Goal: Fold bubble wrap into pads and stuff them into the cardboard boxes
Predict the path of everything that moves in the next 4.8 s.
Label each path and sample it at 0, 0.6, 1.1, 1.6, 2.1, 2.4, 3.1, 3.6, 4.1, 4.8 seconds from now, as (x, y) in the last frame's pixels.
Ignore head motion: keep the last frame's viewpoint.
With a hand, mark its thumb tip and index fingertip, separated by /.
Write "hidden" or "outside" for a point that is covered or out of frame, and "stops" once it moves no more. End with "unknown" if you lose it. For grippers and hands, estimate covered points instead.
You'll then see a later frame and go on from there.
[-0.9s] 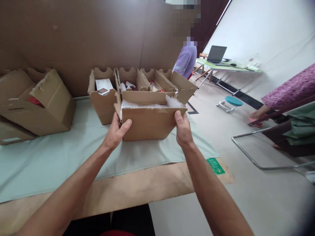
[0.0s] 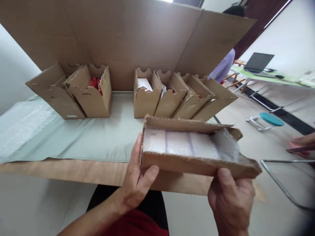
bubble wrap sheet: (190, 145) (120, 120) (110, 114) (117, 101) (121, 89) (126, 82) (125, 80) stops
cardboard box with white packs: (194, 151) (121, 126) (110, 117) (115, 108) (120, 98) (124, 93) stops
cardboard box with red snack bags: (92, 92) (92, 92) (92, 92) (92, 92) (92, 92) (92, 92) (92, 92) (92, 98) (126, 148) (170, 121)
left hand: (153, 161)/(138, 133) (113, 153)/(90, 138) (116, 150)/(81, 134) (128, 132)/(94, 119) (128, 118)/(101, 104) (127, 112)/(109, 97) (111, 148)/(112, 137) (77, 135)/(76, 129) (80, 153)/(89, 144) (124, 131)/(129, 120)
right hand: (215, 156)/(224, 142) (153, 107)/(148, 100) (135, 117)/(135, 108) (132, 126)/(128, 120) (126, 145)/(123, 137) (125, 145)/(123, 137) (117, 126)/(110, 122) (102, 105)/(98, 108) (182, 149)/(182, 132) (178, 143)/(181, 140)

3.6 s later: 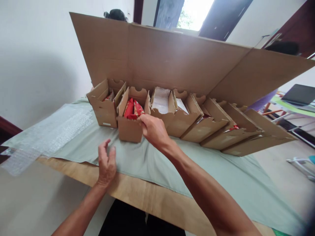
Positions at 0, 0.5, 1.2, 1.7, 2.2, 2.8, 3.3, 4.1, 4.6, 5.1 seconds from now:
cardboard box with red snack bags: (133, 116) (159, 175) (222, 161) (213, 151) (211, 150) (224, 159) (224, 159) (222, 156) (221, 153) (218, 151)
bubble wrap sheet: hidden hidden hidden (67, 127) (62, 126) (172, 208) (187, 227) (189, 205) stops
left hand: (113, 148)/(111, 141) (120, 171)/(123, 160) (167, 159)/(166, 145) (109, 150)/(110, 142) (61, 134)/(59, 139) (157, 210)/(159, 199) outside (180, 158)/(174, 145) (182, 157)/(180, 142) (163, 170)/(162, 172)
right hand: (143, 125)/(139, 127) (240, 200)/(238, 179) (222, 185)/(223, 181) (207, 181)/(211, 180) (207, 179)/(213, 182) (203, 235)/(184, 204) (225, 213)/(219, 192) (226, 191)/(231, 180) (228, 176)/(224, 166) (216, 196)/(214, 195)

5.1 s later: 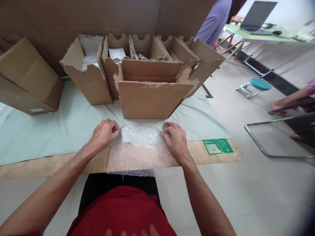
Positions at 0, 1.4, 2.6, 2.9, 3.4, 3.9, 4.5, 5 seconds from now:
bubble wrap sheet: (140, 148) (138, 148) (141, 137) (140, 137) (141, 138) (142, 142) (121, 153) (121, 140)
left hand: (116, 130)/(115, 132) (116, 175)/(127, 153) (119, 138)/(121, 125) (130, 145)/(136, 140) (123, 148)/(128, 143) (119, 132)/(125, 133) (112, 162)/(119, 159) (110, 147)/(112, 142)
right hand: (164, 132)/(163, 132) (161, 165)/(153, 159) (161, 134)/(162, 124) (151, 137)/(149, 130) (163, 152)/(159, 143) (153, 162)/(150, 162) (117, 199)/(119, 165) (129, 146)/(131, 133)

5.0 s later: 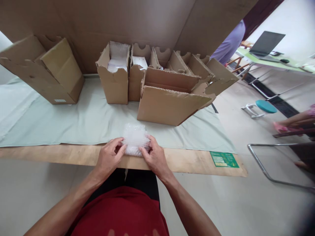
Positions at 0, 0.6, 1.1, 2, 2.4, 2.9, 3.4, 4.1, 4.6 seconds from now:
cardboard box with red snack bags: (171, 99) (171, 99) (171, 99) (171, 99) (174, 98) (173, 97) (175, 99) (145, 106) (162, 106)
bubble wrap sheet: (134, 140) (132, 147) (130, 150) (213, 102) (220, 82) (186, 101) (188, 96) (175, 97) (192, 100)
left hand: (124, 145)/(125, 140) (126, 154)/(130, 149) (124, 147)/(124, 139) (157, 97)/(164, 85) (160, 107)/(168, 107) (163, 104)/(168, 105) (143, 104)/(139, 85) (114, 117)/(109, 105) (128, 115)/(124, 106)
right hand: (141, 147)/(144, 135) (137, 150)/(133, 148) (133, 150)/(130, 139) (211, 102)/(212, 103) (226, 82)/(219, 80) (189, 97)/(186, 102) (225, 96)/(221, 84) (184, 114)/(185, 98) (203, 116)/(199, 100)

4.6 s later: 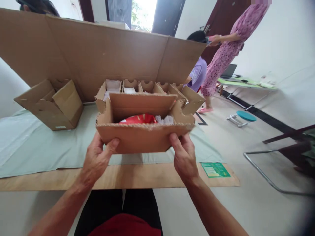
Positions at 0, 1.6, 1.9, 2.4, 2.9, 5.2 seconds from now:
cardboard box with red snack bags: (144, 127) (84, 126) (77, 115) (86, 102) stops
bubble wrap sheet: (165, 121) (97, 140) (85, 119) hidden hidden hidden
cardboard box with white label: (54, 105) (54, 105) (54, 105) (54, 105) (54, 105) (155, 120)
left hand: (119, 135)/(117, 128) (80, 158)/(75, 144) (80, 136)/(78, 129) (82, 117)/(84, 114) (85, 155)/(87, 144) (121, 145)/(119, 129)
right hand: (172, 132)/(171, 120) (108, 148)/(108, 140) (102, 146)/(100, 129) (105, 149)/(100, 139) (105, 146)/(101, 138) (157, 137)/(158, 136)

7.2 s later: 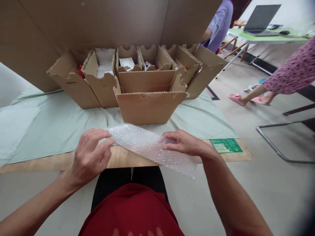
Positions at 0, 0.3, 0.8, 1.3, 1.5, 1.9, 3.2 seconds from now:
cardboard box with white label: (149, 98) (149, 98) (149, 98) (149, 98) (149, 98) (149, 98) (174, 92)
bubble wrap sheet: (150, 148) (154, 142) (147, 139) (144, 144) (141, 153) (138, 154) (147, 148)
left hand: (108, 145)/(117, 143) (124, 135)/(133, 131) (127, 134)/(126, 137) (123, 151)/(122, 157) (126, 173)/(125, 166) (108, 137)/(110, 131) (142, 112)/(139, 97)
right hand: (163, 145)/(161, 144) (167, 136)/(164, 130) (163, 135)/(164, 138) (164, 161)/(161, 163) (159, 170)/(156, 159) (169, 138)/(168, 137) (185, 115)/(190, 108)

